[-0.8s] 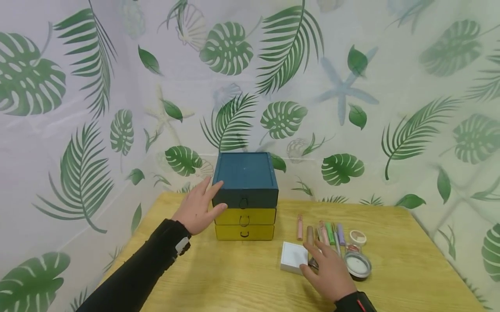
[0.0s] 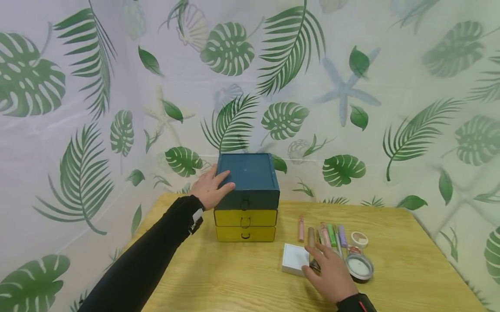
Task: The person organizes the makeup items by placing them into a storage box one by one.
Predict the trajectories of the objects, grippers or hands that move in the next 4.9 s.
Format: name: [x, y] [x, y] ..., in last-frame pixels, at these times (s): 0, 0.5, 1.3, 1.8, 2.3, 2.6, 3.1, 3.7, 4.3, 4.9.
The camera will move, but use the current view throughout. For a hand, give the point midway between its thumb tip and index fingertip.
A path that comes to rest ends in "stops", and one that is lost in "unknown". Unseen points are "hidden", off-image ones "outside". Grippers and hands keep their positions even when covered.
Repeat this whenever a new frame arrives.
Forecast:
dark blue drawer: [246, 200] [246, 200] [246, 200] [246, 200] [246, 199] [247, 199] [247, 201] [247, 206] [247, 212] [248, 216]
right hand: [307, 246] [307, 249] [275, 231] [256, 214] [252, 211] [253, 208] [253, 210] [254, 218] [255, 228] [256, 236]

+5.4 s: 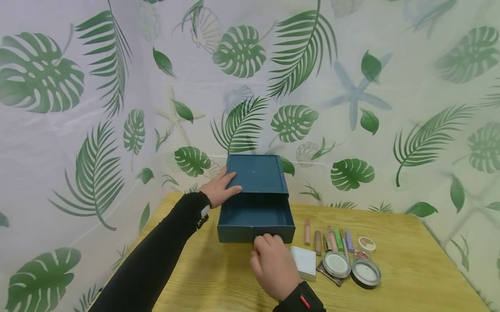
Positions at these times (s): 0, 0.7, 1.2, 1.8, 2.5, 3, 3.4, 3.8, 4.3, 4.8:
white square box: [304, 262] [304, 262] [304, 262] [304, 262] [294, 262] [293, 268] [298, 256] [313, 227] [301, 196] [262, 200]
right hand: [264, 244] [263, 249] [276, 249] [298, 257] [297, 259] [300, 264] [304, 249] [316, 224] [306, 197] [271, 198]

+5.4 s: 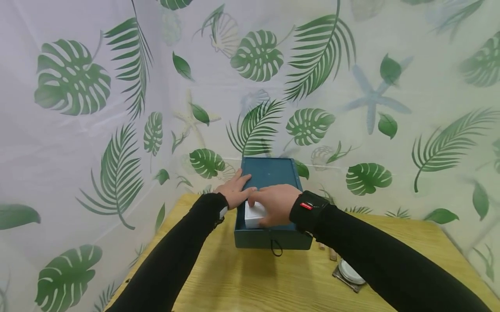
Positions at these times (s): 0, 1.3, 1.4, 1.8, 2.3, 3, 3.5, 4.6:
round silver compact: [351, 273] [351, 273] [351, 273] [351, 273] [351, 273] [351, 273] [348, 267] [346, 252]
right hand: [262, 211] [255, 211] [254, 211] [258, 201] [287, 195] [328, 234] [340, 257] [337, 245]

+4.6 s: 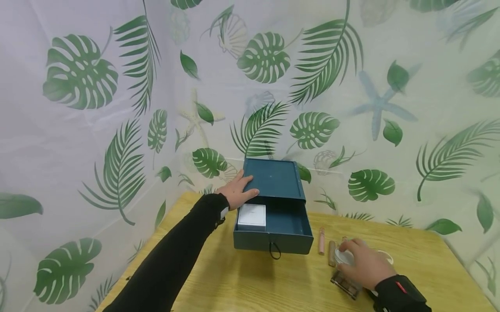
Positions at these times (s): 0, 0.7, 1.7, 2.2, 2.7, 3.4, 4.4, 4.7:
round silver compact: [346, 257] [328, 222] [292, 221] [287, 223] [286, 219] [286, 213] stops
right hand: [337, 250] [320, 218] [289, 217] [287, 220] [286, 217] [287, 209] [339, 230] [358, 254]

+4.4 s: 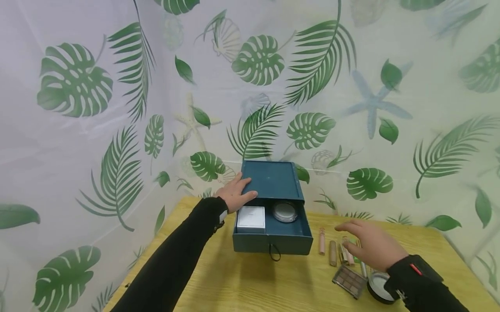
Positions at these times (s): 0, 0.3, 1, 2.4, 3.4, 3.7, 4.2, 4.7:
round black powder jar with clear lid: [381, 287] [381, 287] [381, 285] [327, 222] [289, 222] stops
right hand: [338, 230] [358, 253] [369, 272] [324, 214] [287, 217] stops

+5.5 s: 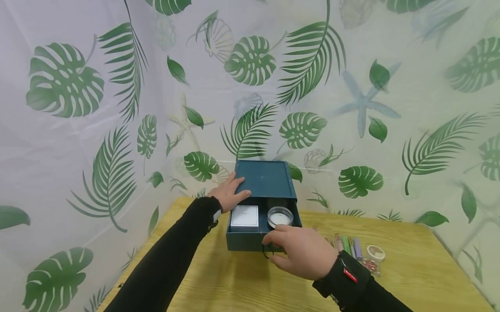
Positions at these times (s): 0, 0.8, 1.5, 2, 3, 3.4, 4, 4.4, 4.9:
dark blue drawer: [265, 227] [265, 225] [263, 213] [263, 206] stops
yellow drawer: hidden hidden [251, 225] [251, 225] [251, 225] [257, 223] [259, 230] [260, 230] [260, 235]
right hand: [272, 243] [271, 248] [268, 226] [268, 216] [271, 221] [265, 230] [267, 238] [266, 243] [268, 257]

